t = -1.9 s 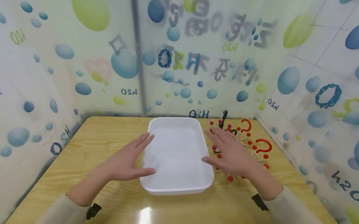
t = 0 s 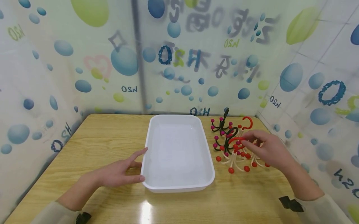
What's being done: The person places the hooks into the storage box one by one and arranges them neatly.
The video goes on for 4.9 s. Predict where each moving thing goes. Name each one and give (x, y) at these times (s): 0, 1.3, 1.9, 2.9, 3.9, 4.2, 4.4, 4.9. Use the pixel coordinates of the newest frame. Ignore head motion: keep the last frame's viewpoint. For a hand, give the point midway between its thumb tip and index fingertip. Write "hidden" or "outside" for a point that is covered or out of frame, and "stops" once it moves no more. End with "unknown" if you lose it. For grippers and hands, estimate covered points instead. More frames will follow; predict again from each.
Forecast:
cream and red multi-arm hook: (233, 156) (176, 129) (167, 129) stops
right hand: (238, 142) (175, 114) (166, 115) (175, 111) (231, 123) (232, 127) (232, 129) (230, 131)

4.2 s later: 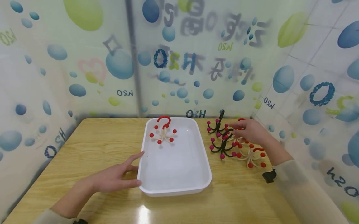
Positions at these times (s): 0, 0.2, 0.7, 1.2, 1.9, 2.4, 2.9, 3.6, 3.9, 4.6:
black and pink multi-arm hook: (224, 144) (223, 144) (223, 144) (221, 134) (196, 124) (182, 124) (180, 129) (181, 131) stops
right hand: (227, 129) (227, 131) (226, 133) (224, 120) (200, 109) (186, 111) (183, 116) (183, 118) (187, 117) (218, 120)

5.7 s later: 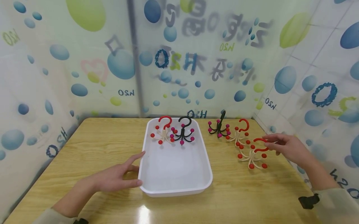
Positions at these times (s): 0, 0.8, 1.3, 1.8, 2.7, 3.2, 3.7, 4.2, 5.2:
cream and red multi-arm hook: (253, 155) (250, 152) (233, 145) (202, 142) (167, 142) (163, 147) stops
right hand: (261, 141) (259, 139) (240, 131) (207, 127) (167, 130) (162, 133) (163, 133) (173, 131) (219, 130)

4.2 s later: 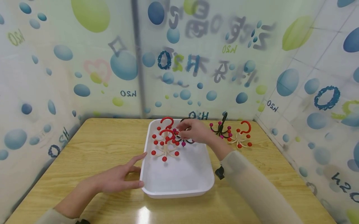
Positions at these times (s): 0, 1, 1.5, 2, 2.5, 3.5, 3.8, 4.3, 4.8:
cream and red multi-arm hook: (240, 136) (240, 136) (240, 136) (243, 136) (242, 134) (234, 135) (217, 135) (198, 136) (187, 142)
right hand: (175, 132) (221, 132) (247, 126) (247, 125) (246, 125) (238, 122) (223, 121) (200, 124) (189, 129)

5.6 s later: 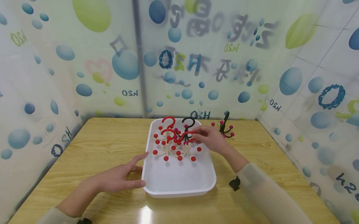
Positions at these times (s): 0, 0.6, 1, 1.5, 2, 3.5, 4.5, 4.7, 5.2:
black and pink multi-arm hook: (223, 127) (223, 127) (223, 127) (223, 127) (223, 127) (216, 126) (214, 139) (209, 147) (193, 155)
right hand: (189, 135) (191, 135) (198, 132) (220, 125) (229, 116) (227, 115) (237, 125) (233, 128) (205, 138)

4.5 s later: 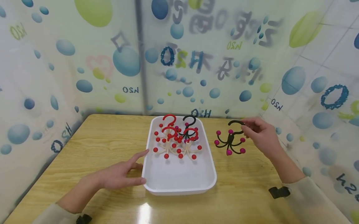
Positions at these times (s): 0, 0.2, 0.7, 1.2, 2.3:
black and pink multi-arm hook: (231, 139) (226, 144) (200, 153) (184, 159) (182, 164)
right hand: (238, 124) (234, 127) (207, 136) (188, 144) (187, 149)

